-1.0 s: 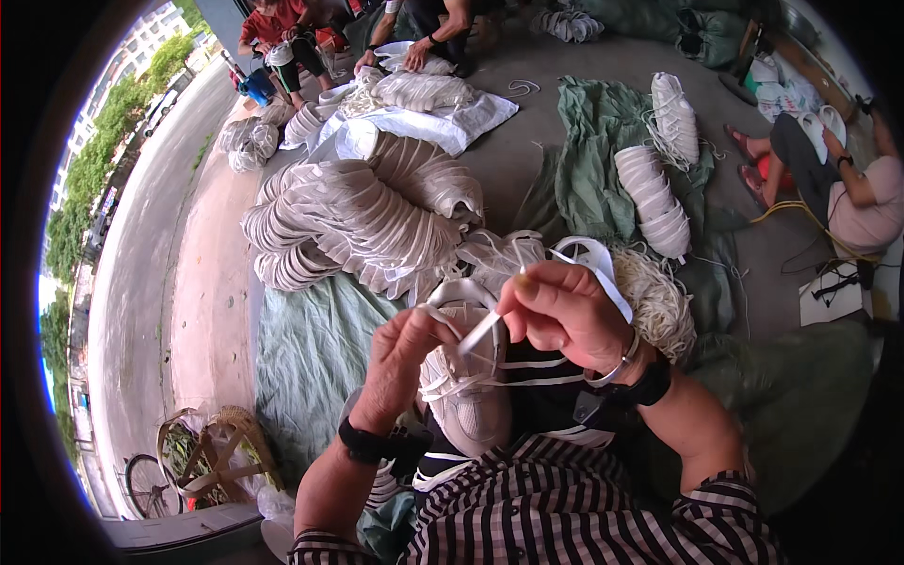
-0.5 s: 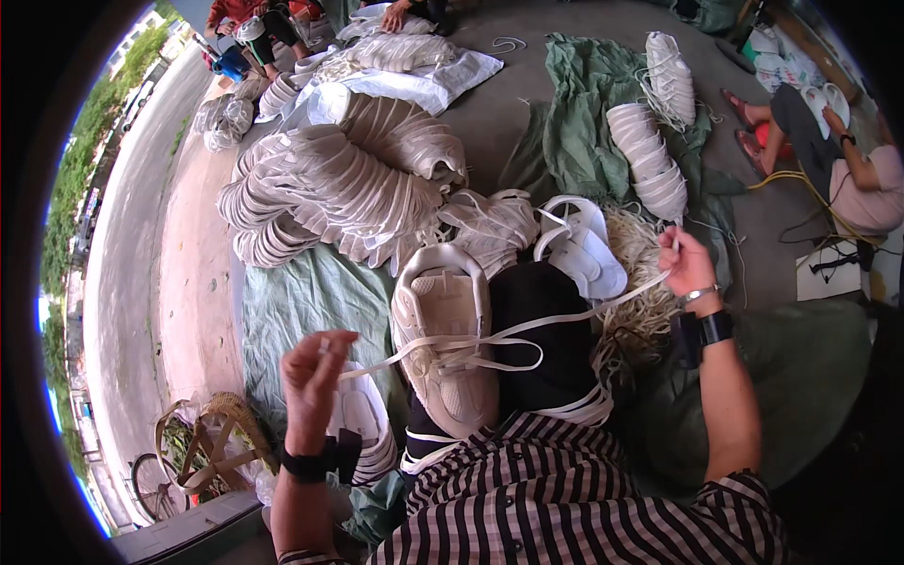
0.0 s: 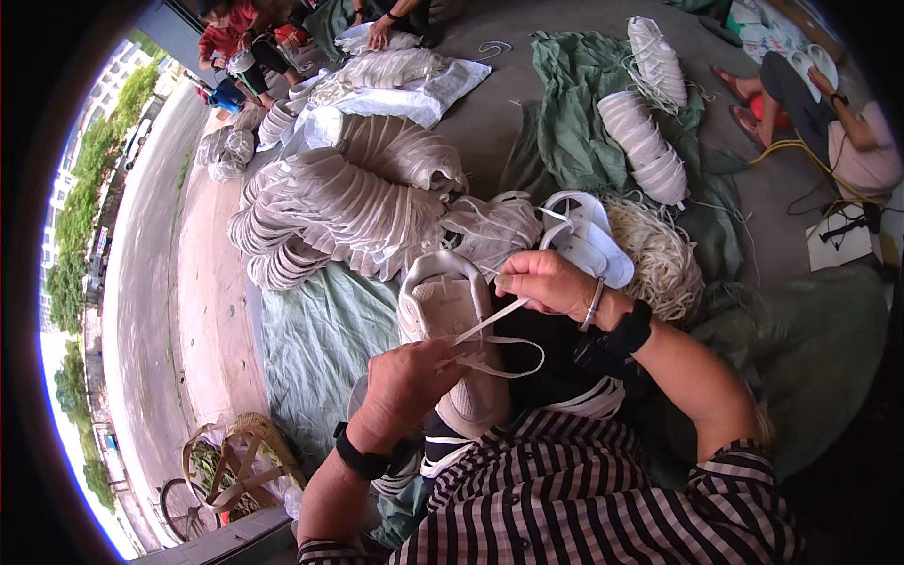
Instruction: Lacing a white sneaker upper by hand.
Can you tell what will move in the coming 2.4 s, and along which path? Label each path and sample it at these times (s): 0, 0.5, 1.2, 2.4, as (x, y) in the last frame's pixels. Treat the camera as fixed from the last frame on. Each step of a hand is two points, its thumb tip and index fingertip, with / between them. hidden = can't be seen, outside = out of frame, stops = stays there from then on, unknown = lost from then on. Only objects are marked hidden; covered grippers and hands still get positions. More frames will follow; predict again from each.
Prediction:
white shoelace: (480, 331) (482, 332) (459, 345) (437, 343)
left hand: (463, 369)/(449, 358) (434, 351)/(426, 350) (385, 332)/(385, 326) (247, 345)/(244, 334)
right hand: (501, 283)/(500, 292) (618, 231)/(615, 241) (516, 349)/(518, 345) (506, 323)/(501, 313)

